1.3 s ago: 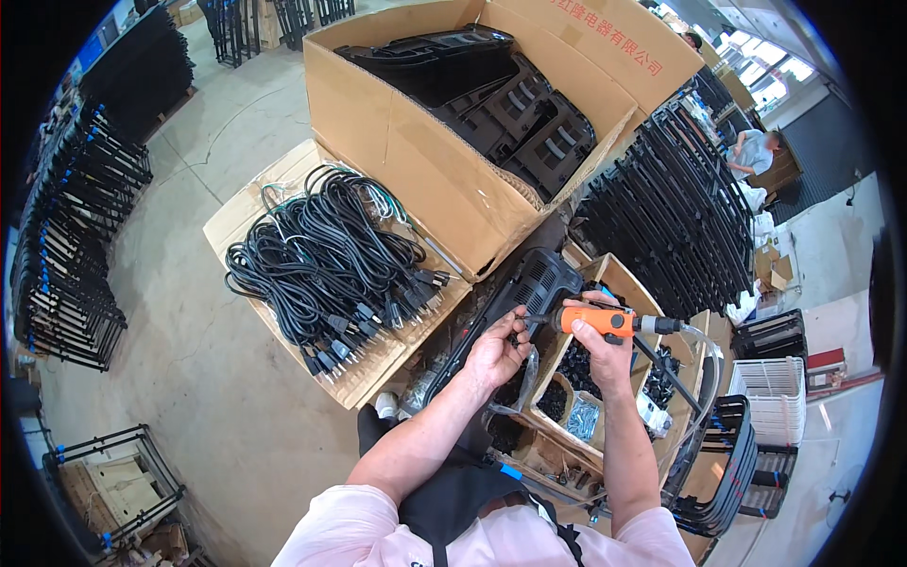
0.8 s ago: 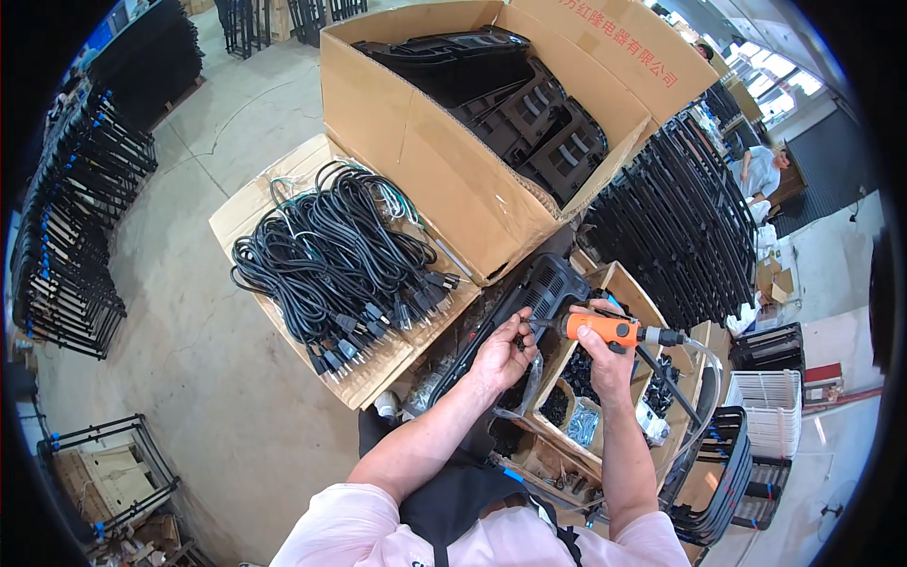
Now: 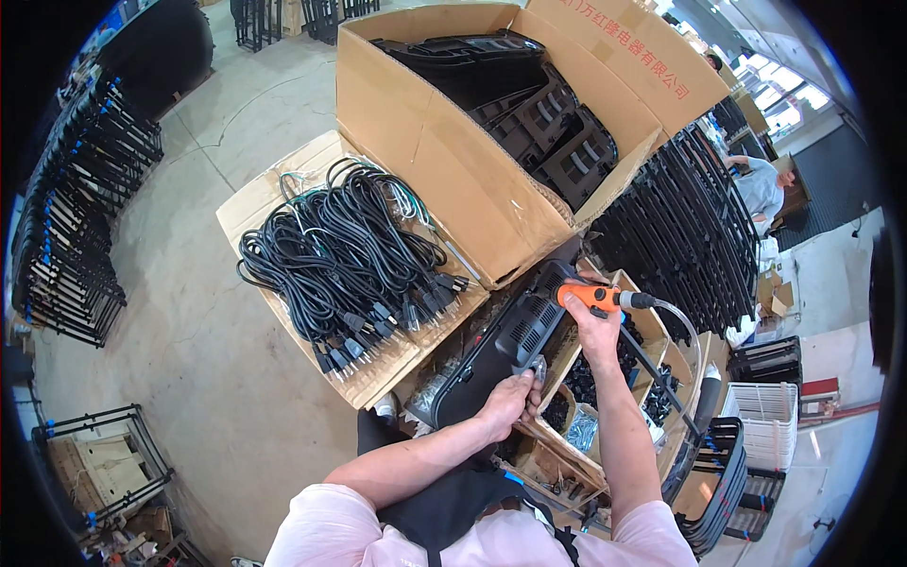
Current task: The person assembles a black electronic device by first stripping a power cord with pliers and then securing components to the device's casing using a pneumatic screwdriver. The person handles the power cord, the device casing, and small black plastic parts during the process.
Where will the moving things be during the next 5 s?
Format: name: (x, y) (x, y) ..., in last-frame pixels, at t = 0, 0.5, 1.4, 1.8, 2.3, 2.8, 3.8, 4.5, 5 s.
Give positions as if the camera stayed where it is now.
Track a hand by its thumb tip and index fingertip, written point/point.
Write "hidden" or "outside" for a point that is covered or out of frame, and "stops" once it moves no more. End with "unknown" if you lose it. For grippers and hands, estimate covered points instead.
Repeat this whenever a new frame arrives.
orange pneumatic screwdriver: (588, 298) (578, 284) (573, 396) (573, 397) (540, 382) (522, 379) (553, 413) (524, 410) (505, 407)
left hand: (529, 375)/(540, 387) (519, 399)/(527, 402) (482, 373)/(498, 377) (483, 376)/(501, 379) (485, 401)/(497, 410) (488, 411)/(497, 422) (464, 386)/(480, 391) (465, 386)/(478, 381) (473, 402)/(489, 403)
right hand: (568, 297)/(584, 277) (554, 288)/(563, 274) (554, 404)/(567, 368) (552, 403)/(565, 368) (516, 386)/(532, 354) (501, 383)/(507, 360) (533, 419)/(546, 382) (503, 414)/(520, 380) (484, 408)/(491, 384)

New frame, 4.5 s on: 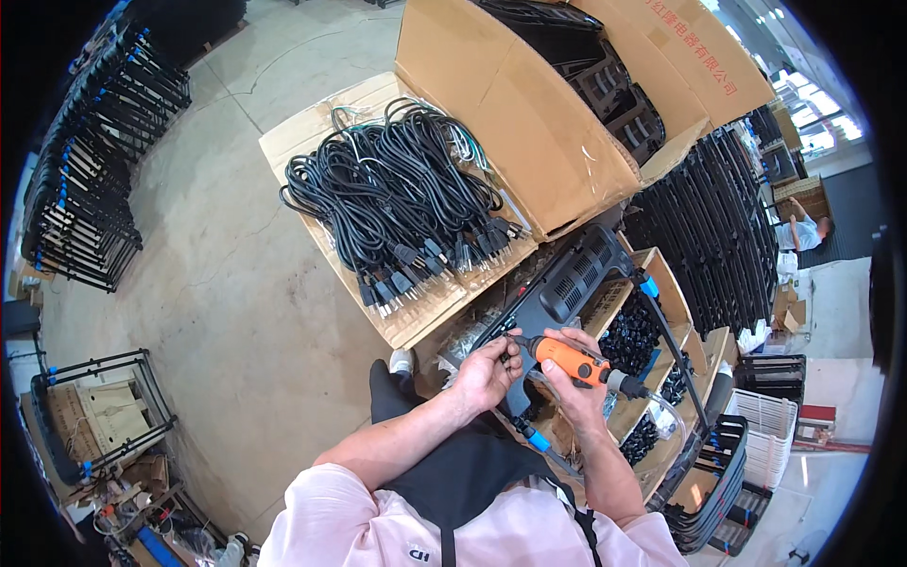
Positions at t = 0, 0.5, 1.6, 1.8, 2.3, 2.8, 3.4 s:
orange pneumatic screwdriver: (571, 361) (554, 356) (577, 532) (566, 501) (552, 435) stops
black device casing with tube frame: (557, 291) (557, 291) (557, 291) (557, 291) (543, 271) (534, 285) (527, 281)
left hand: (504, 337)/(518, 334) (510, 355)/(526, 357) (601, 361)/(596, 366) (567, 439)/(558, 430) (552, 438)/(522, 429) (554, 442)/(526, 433) (556, 467)/(545, 461)
right hand: (547, 365)/(566, 332) (528, 358)/(538, 334) (560, 527)/(569, 522) (558, 496)/(557, 492) (549, 437)/(538, 432) (615, 461)/(610, 455) (668, 321)/(666, 326)

